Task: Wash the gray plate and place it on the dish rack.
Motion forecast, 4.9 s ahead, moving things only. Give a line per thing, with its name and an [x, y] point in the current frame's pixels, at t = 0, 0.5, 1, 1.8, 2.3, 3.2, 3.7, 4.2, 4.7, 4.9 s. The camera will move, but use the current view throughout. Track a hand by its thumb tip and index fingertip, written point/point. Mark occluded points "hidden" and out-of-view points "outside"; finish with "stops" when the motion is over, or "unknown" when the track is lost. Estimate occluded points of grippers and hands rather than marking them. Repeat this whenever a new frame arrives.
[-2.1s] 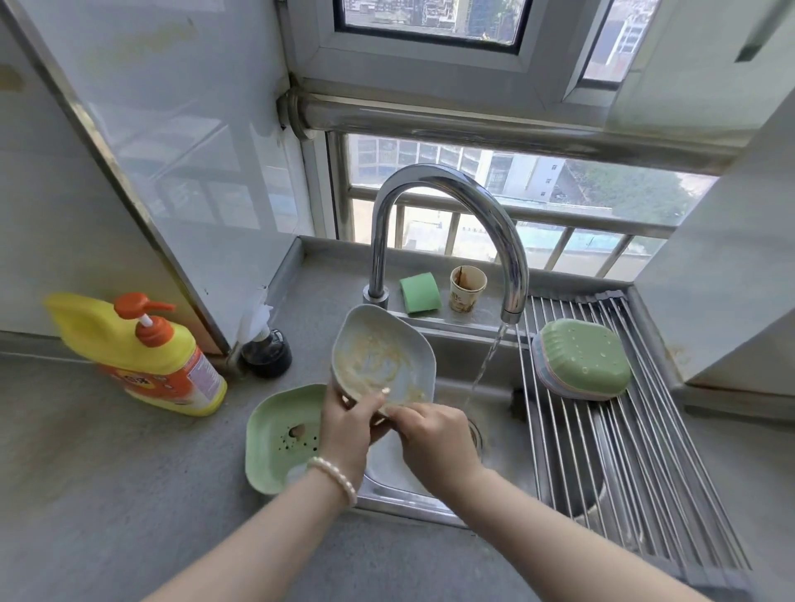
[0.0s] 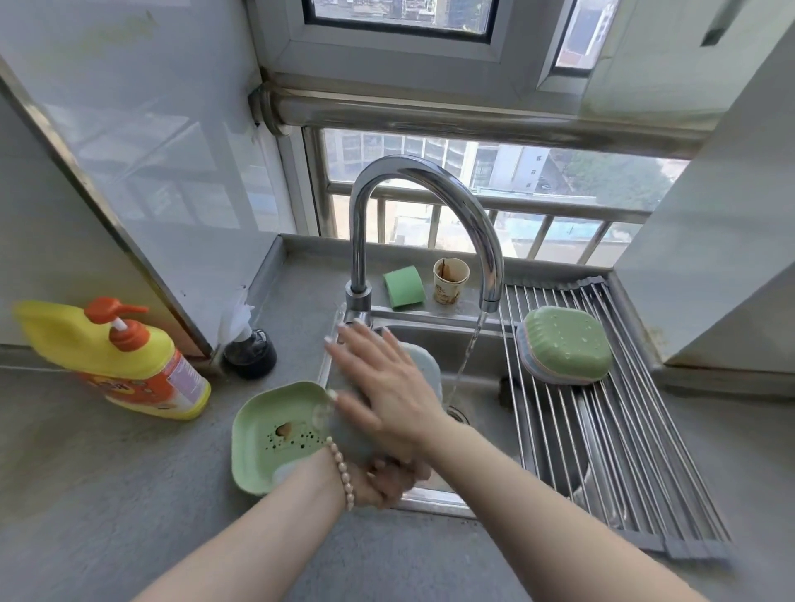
gray square plate: [385, 403] [381, 402] [389, 399] [399, 368] [363, 365] [358, 348] [390, 396] [376, 392] [419, 375] [445, 377]
right hand: [327, 387]/[320, 335] [339, 355]/[338, 333] [357, 333]/[371, 339] [333, 374]/[335, 353] [402, 328]/[405, 326] [344, 348]/[359, 325] [413, 316]/[411, 348] [383, 412]/[411, 438] [380, 441]/[375, 397] [428, 391]/[453, 355]

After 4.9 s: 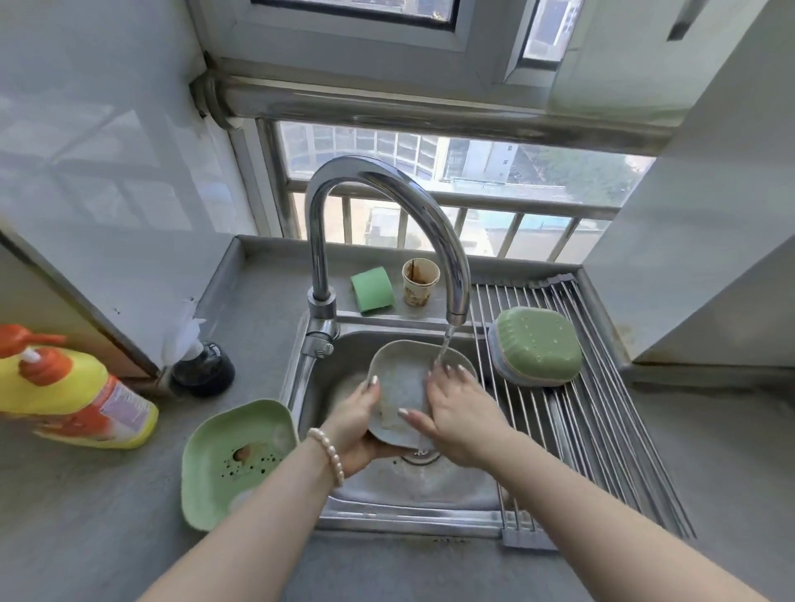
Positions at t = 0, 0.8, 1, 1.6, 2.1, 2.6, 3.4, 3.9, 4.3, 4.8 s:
gray square plate: [417, 391] [435, 377] [449, 377] [406, 371] [411, 395] [451, 381] [452, 350] [417, 365] [423, 392] [435, 384]
left hand: [381, 378]/[403, 378] [387, 367]/[425, 376] [397, 365]/[429, 365] [372, 360]/[381, 360] [384, 379]/[393, 385] [418, 393]/[422, 377] [433, 383]/[431, 351] [381, 355]/[390, 358] [395, 391]/[413, 401] [406, 345]/[418, 367]
right hand: [399, 409]/[426, 365] [403, 424]/[408, 389] [385, 378]/[403, 346] [397, 433]/[391, 414] [427, 438]/[430, 419] [470, 406]/[468, 411] [442, 411]/[460, 347] [425, 426]/[421, 417] [453, 367]/[456, 403] [477, 327]/[466, 351]

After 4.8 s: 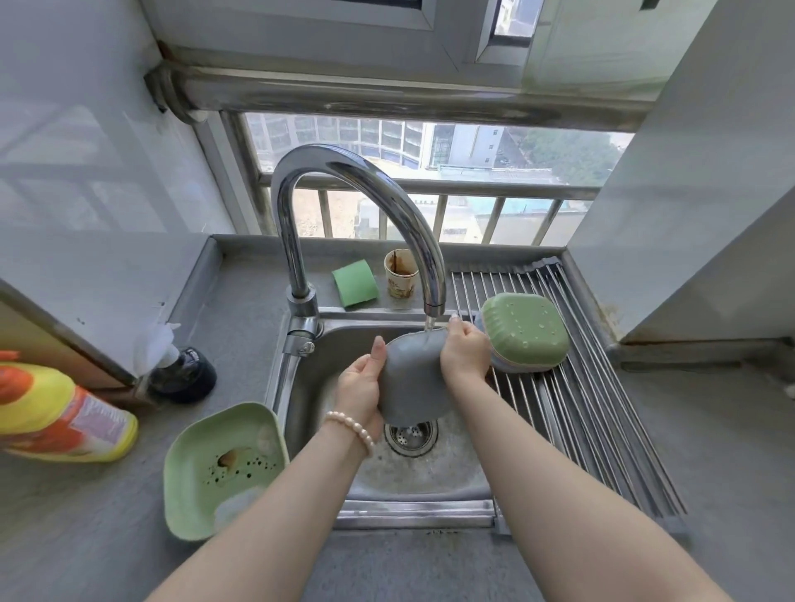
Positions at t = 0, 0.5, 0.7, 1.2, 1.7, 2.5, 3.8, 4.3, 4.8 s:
gray square plate: [416, 377] [402, 388] [408, 388] [435, 381] [420, 387] [388, 356] [423, 386] stops
left hand: [383, 339]/[397, 361] [393, 336]/[385, 367] [424, 330]/[413, 344] [427, 342]/[415, 330] [417, 327]/[399, 362] [352, 334]/[367, 341] [427, 321]/[413, 329] [464, 338]/[419, 327] [399, 323]/[402, 340]
right hand: [457, 316]/[446, 341] [400, 326]/[406, 349] [439, 322]/[424, 350] [475, 337]/[465, 368] [461, 341]/[453, 361] [392, 359]/[411, 329] [475, 367]/[459, 379] [469, 372]/[458, 380] [460, 376]/[453, 380]

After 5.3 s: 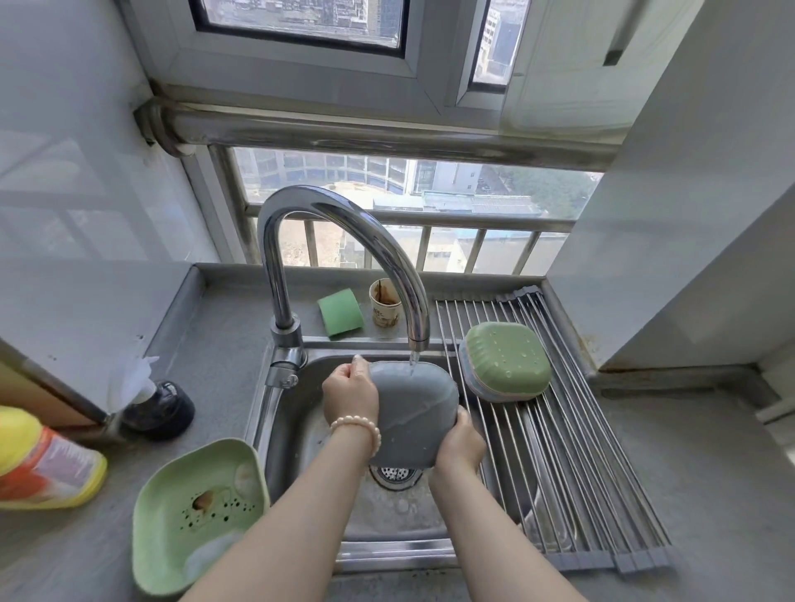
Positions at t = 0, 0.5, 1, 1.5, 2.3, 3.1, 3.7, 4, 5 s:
gray square plate: [409, 413] [401, 419] [407, 416] [412, 403] [407, 411] [403, 391] [408, 414] [424, 415] [421, 403]
left hand: [355, 357]/[365, 384] [406, 344]/[403, 375] [415, 354]/[395, 367] [365, 351]/[375, 393] [415, 359]/[387, 380] [340, 357]/[365, 380] [357, 354]/[369, 376] [419, 368]/[387, 356] [404, 373]/[383, 370]
right hand: [453, 408]/[438, 418] [426, 351]/[410, 377] [443, 376]/[435, 397] [458, 377]/[442, 382] [427, 347]/[419, 375] [369, 359]/[377, 332] [437, 354]/[429, 376] [459, 366]/[447, 379] [470, 391]/[451, 391]

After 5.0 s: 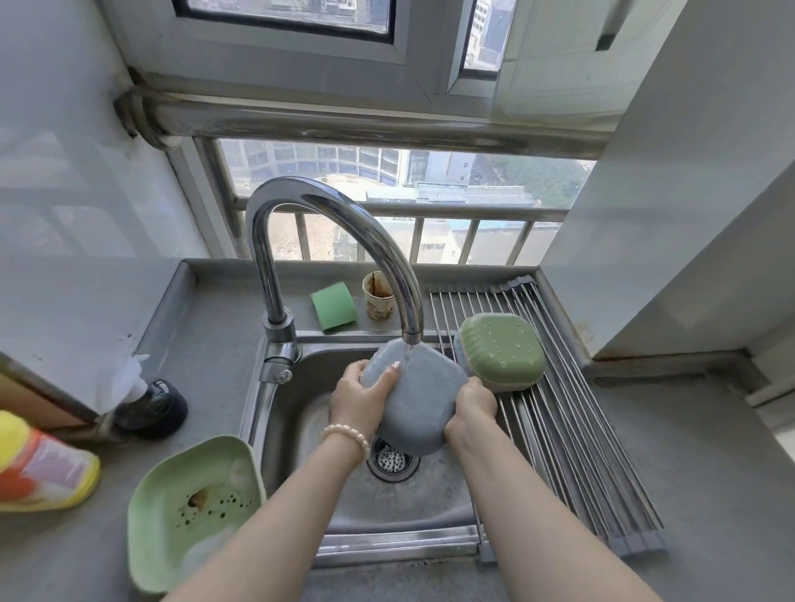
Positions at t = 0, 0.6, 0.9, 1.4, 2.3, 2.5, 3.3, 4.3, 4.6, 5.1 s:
gray square plate: [416, 395] [384, 401] [391, 396] [402, 387] [382, 373] [383, 373] [369, 385] [358, 390] [375, 383] [378, 392]
left hand: [398, 365]/[377, 363] [337, 350]/[403, 402] [357, 381]/[385, 383] [358, 380]/[394, 376] [329, 345]/[363, 352] [329, 340]/[350, 350] [319, 349]/[329, 369] [325, 383]/[336, 385] [374, 403]/[354, 385] [376, 409]/[363, 399]
right hand: [464, 382]/[445, 382] [423, 376]/[424, 409] [379, 412]/[406, 431] [365, 405]/[401, 357] [360, 446]/[342, 413] [368, 449]/[360, 429] [371, 431]/[383, 438] [388, 446]/[391, 421] [376, 449]/[371, 448] [376, 446]/[372, 451]

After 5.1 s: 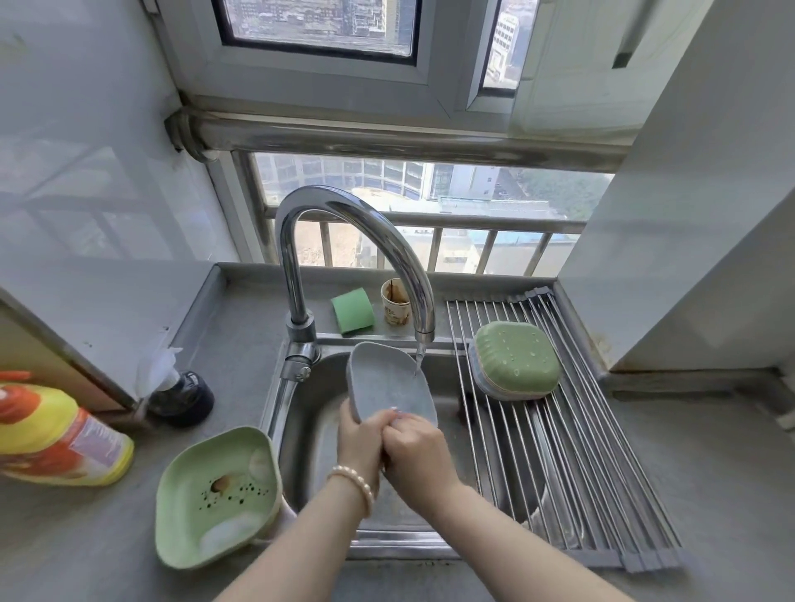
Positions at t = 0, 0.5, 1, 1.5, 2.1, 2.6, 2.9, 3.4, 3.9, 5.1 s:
gray square plate: [391, 392] [400, 399] [408, 399] [395, 423] [406, 402] [379, 418] [409, 424] [422, 382] [394, 411] [396, 413]
left hand: [389, 408]/[376, 398] [371, 388]/[374, 373] [352, 383]/[394, 403] [357, 386]/[369, 410] [366, 391]/[377, 366] [332, 430]/[341, 443] [390, 406]/[401, 444] [390, 353]/[405, 318] [365, 412]/[366, 422] [357, 378]/[386, 391]
right hand: [388, 443]/[384, 448] [379, 402]/[408, 379] [363, 439]/[350, 418] [419, 414]/[426, 414] [435, 392]/[436, 385] [409, 378]/[392, 390] [412, 367]/[407, 371] [425, 381]/[407, 389] [430, 393]/[419, 391] [402, 466]/[397, 401]

